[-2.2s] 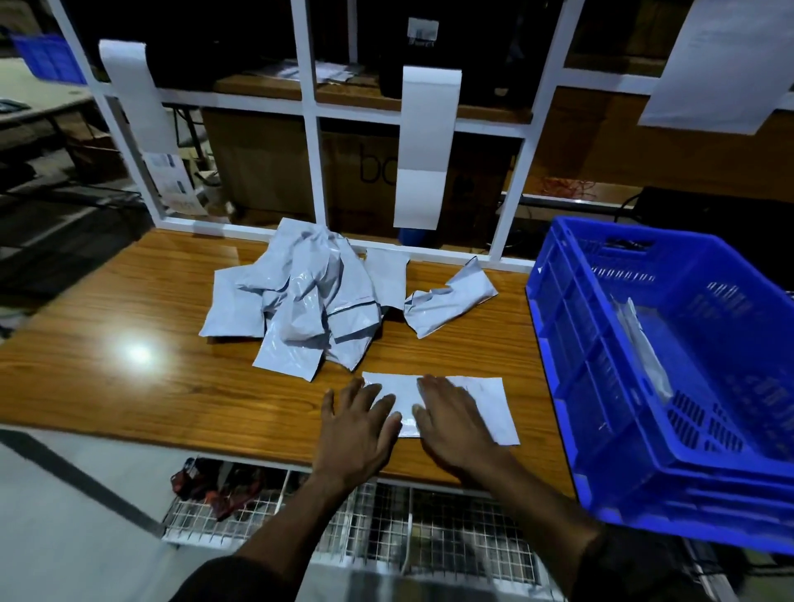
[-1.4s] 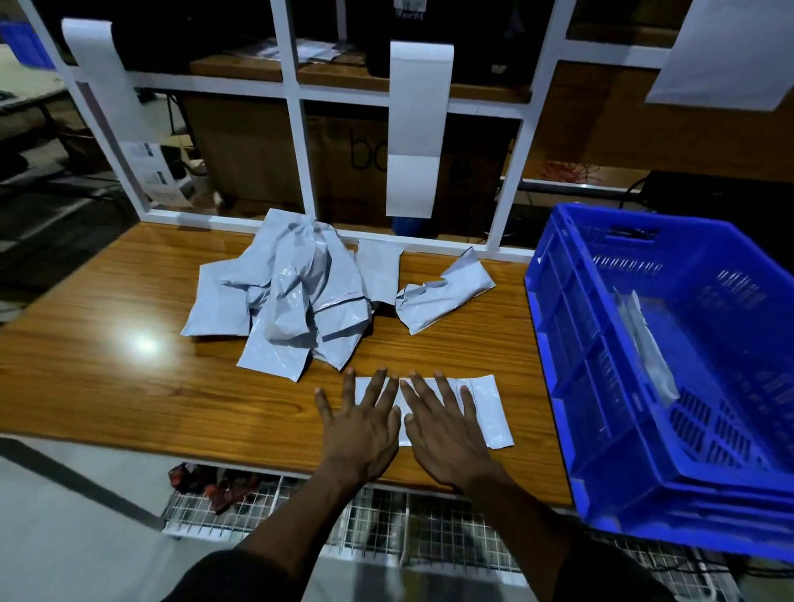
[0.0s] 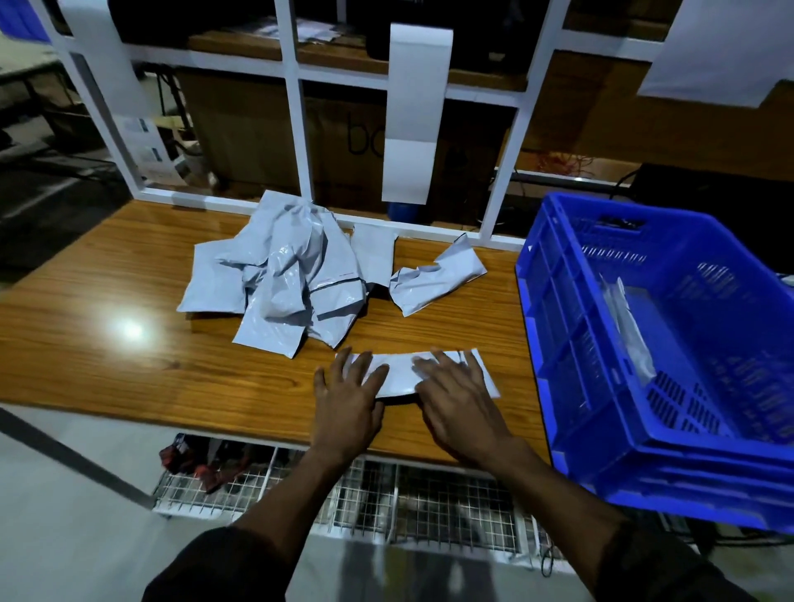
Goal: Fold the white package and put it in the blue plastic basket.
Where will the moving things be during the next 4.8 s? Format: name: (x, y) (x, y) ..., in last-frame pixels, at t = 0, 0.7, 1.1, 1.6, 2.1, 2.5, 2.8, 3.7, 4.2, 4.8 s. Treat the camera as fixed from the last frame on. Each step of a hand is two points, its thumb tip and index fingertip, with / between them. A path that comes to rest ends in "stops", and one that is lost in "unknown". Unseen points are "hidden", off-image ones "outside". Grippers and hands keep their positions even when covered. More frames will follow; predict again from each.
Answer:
white plastic package: (416, 374) (453, 330) (615, 243) (699, 308) (640, 348) (633, 350) (630, 348) (628, 351) (624, 349) hidden
left hand: (377, 410)/(381, 372) (390, 385)/(363, 336) (453, 401)/(438, 368) (471, 407)/(458, 386) (471, 402)/(461, 385) (472, 401)/(461, 383) (472, 402)/(461, 385) (470, 402)/(460, 384) (470, 402)/(461, 383) (422, 398)/(417, 386)
right hand: (422, 397)/(417, 388) (461, 344)/(440, 330) (623, 243)/(603, 224) (705, 309)/(680, 294) (639, 350)/(627, 342) (625, 339)/(624, 292) (616, 323)/(644, 299) (599, 319)/(601, 313) (600, 324)/(602, 314) (542, 226)/(541, 220)

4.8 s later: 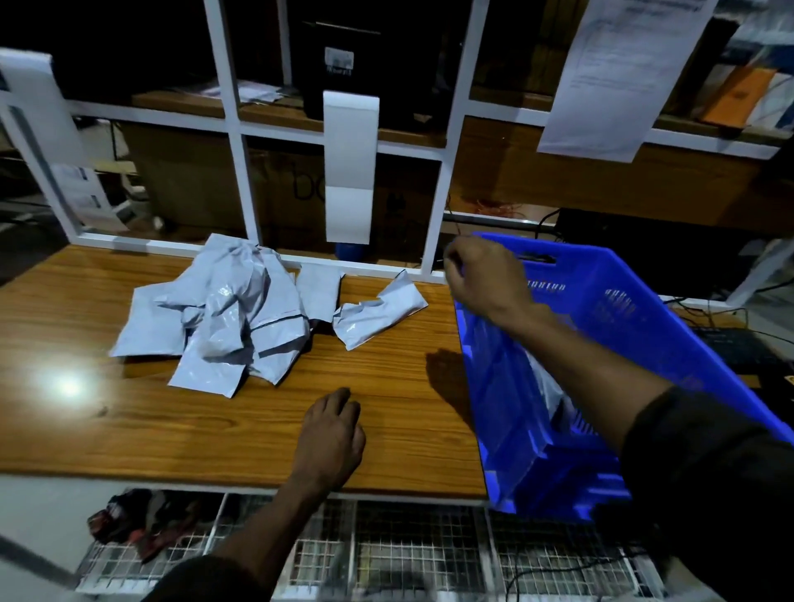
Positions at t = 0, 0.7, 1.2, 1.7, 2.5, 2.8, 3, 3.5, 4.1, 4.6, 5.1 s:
white plastic package: (378, 313) (374, 309) (366, 360) (355, 415) (363, 415) (360, 413) (360, 412) (361, 413) stops
left hand: (356, 428)/(352, 418) (295, 415)/(292, 404) (301, 412)/(286, 386) (331, 431)/(331, 413) (350, 413)/(347, 391) (344, 414)/(347, 382) (345, 413)/(347, 380) (347, 415)/(343, 382) (340, 417)/(331, 385) (321, 412)/(316, 398) (332, 419)/(323, 390)
right hand: (447, 261)/(447, 257) (374, 347)/(357, 305) (338, 377)/(335, 350) (348, 429)/(346, 418) (366, 410)/(357, 396) (358, 415)/(359, 392) (357, 413)/(356, 385) (355, 414)/(356, 385) (377, 414)/(382, 386) (337, 409)/(341, 380) (363, 414)/(366, 386)

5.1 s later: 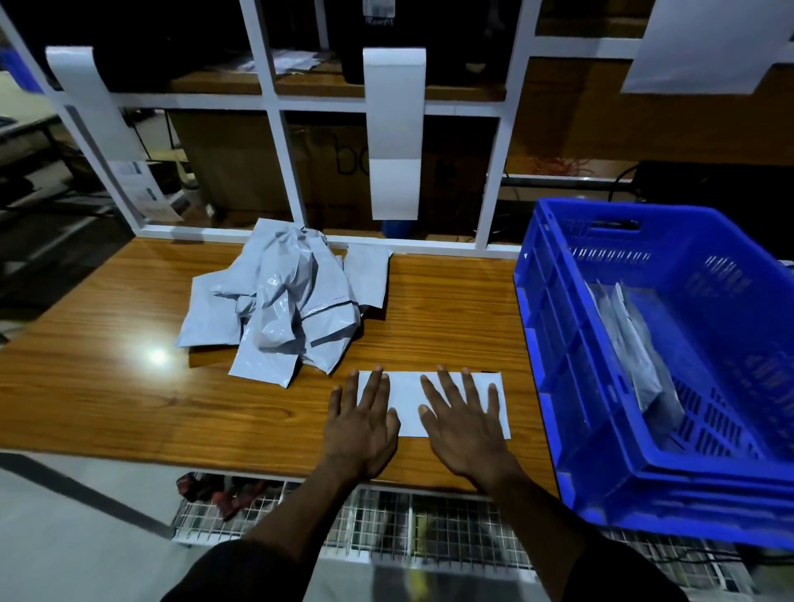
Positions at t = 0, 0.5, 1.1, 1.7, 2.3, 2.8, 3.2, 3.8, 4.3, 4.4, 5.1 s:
white plastic package: (429, 403) (428, 404) (426, 394) (412, 394) (430, 426) (416, 410) (414, 409) (414, 410) (413, 397) (408, 399) (399, 401)
left hand: (393, 411)/(382, 380) (394, 412)/(386, 371) (393, 420)/(389, 399) (367, 419)/(374, 387) (387, 402)/(375, 361) (387, 412)/(379, 395) (392, 413)/(386, 373) (393, 416)/(384, 376) (403, 430)/(383, 389) (381, 438)/(380, 399) (373, 416)/(376, 383)
right hand: (426, 407)/(427, 376) (430, 442)/(433, 416) (429, 425)/(428, 392) (427, 452)/(406, 435) (450, 401)/(432, 412) (409, 428)/(401, 391) (406, 420)/(403, 388) (414, 432)/(429, 381) (427, 421)/(425, 405) (420, 420)/(417, 404) (400, 440)/(401, 432)

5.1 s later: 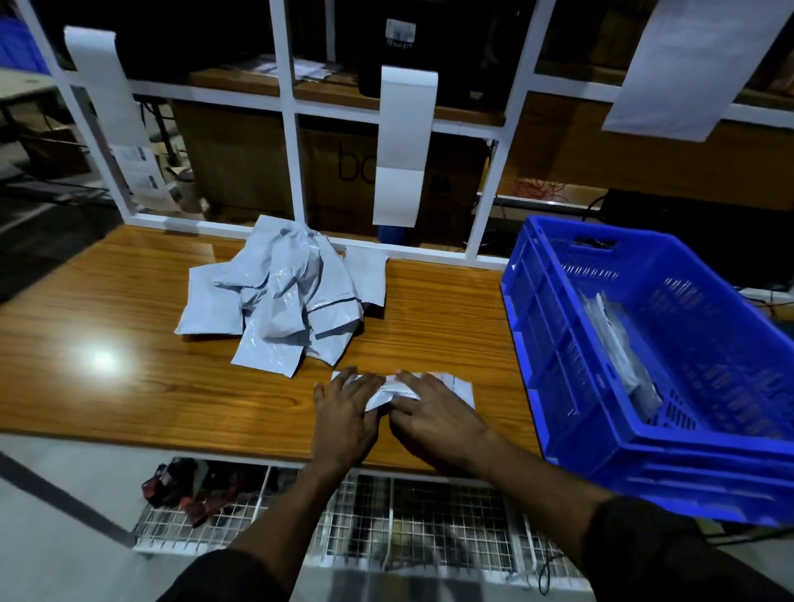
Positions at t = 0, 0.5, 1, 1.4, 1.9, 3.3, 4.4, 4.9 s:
white plastic package: (403, 391) (511, 288) (699, 288) (647, 364) (616, 359) hidden hidden (635, 352)
white plastic package: (289, 281) (289, 281) (289, 281) (289, 281) (289, 281) (289, 281) (341, 375) (382, 395)
left hand: (378, 405)/(381, 375) (436, 392)/(414, 355) (481, 418)/(461, 394) (477, 415)/(460, 398) (477, 415)/(462, 398) (272, 383)/(241, 352) (287, 396)/(265, 363) (371, 413)/(342, 364)
right hand: (405, 427)/(405, 420) (529, 290)/(503, 265) (721, 293)/(684, 271) (659, 354)/(622, 326) (621, 361)/(600, 351) (313, 344)/(323, 317) (386, 385)/(364, 380) (401, 399)/(405, 363)

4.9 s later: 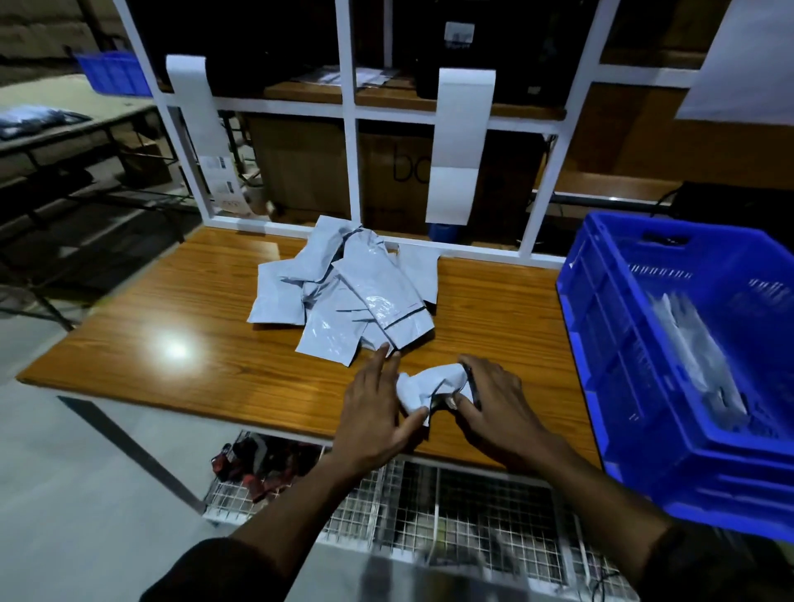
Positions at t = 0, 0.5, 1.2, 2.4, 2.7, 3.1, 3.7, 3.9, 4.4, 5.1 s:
white plastic package: (434, 387) (444, 393) (444, 389) (446, 395) stops
left hand: (425, 403)/(397, 355) (421, 412)/(414, 374) (414, 409)/(418, 374) (438, 407)/(430, 370) (441, 397)/(431, 373) (426, 402)/(433, 381) (435, 397)/(423, 368) (434, 395)/(423, 365) (453, 395)/(446, 378) (431, 398)/(423, 369)
right hand: (454, 392)/(458, 357) (450, 409)/(454, 371) (476, 415)/(473, 403) (461, 399)/(455, 368) (457, 396)/(454, 372) (444, 406)/(440, 397) (468, 405)/(466, 376) (467, 398)/(471, 369) (462, 397)/(448, 371) (450, 400)/(444, 368)

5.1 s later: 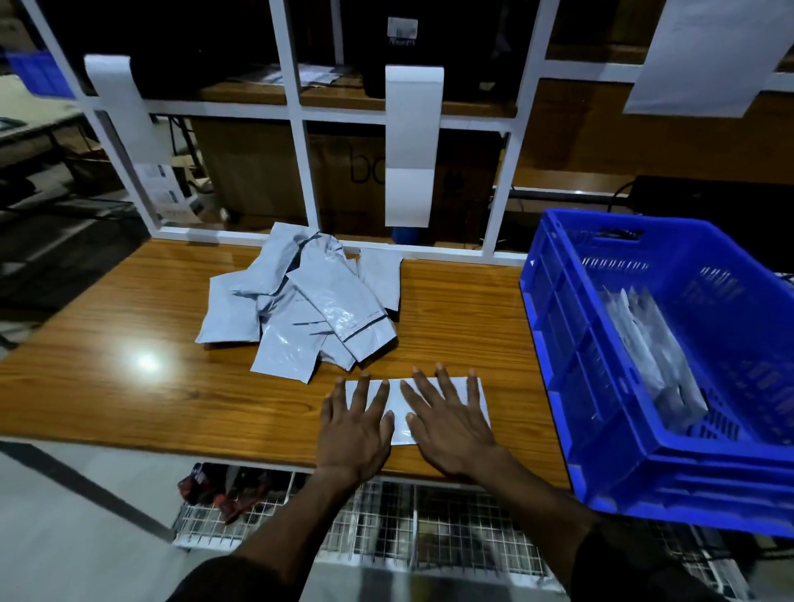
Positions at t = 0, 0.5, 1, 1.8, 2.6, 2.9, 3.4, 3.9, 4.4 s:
white plastic package: (412, 410) (410, 411) (414, 406) (400, 377) (416, 415) (421, 419) (427, 420) (422, 416) (420, 416)
left hand: (391, 413)/(384, 381) (390, 415)/(384, 382) (399, 423)/(378, 373) (365, 403)/(333, 357) (407, 410)/(399, 397) (410, 417)/(403, 390) (409, 416)/(405, 383) (402, 416)/(392, 382) (409, 425)/(406, 389)
right hand: (410, 413)/(405, 379) (410, 432)/(415, 390) (442, 431)/(445, 430) (440, 400)/(419, 390) (420, 425)/(418, 401) (418, 428)/(418, 402) (438, 434)/(446, 398) (435, 423)/(440, 384) (414, 441)/(412, 404)

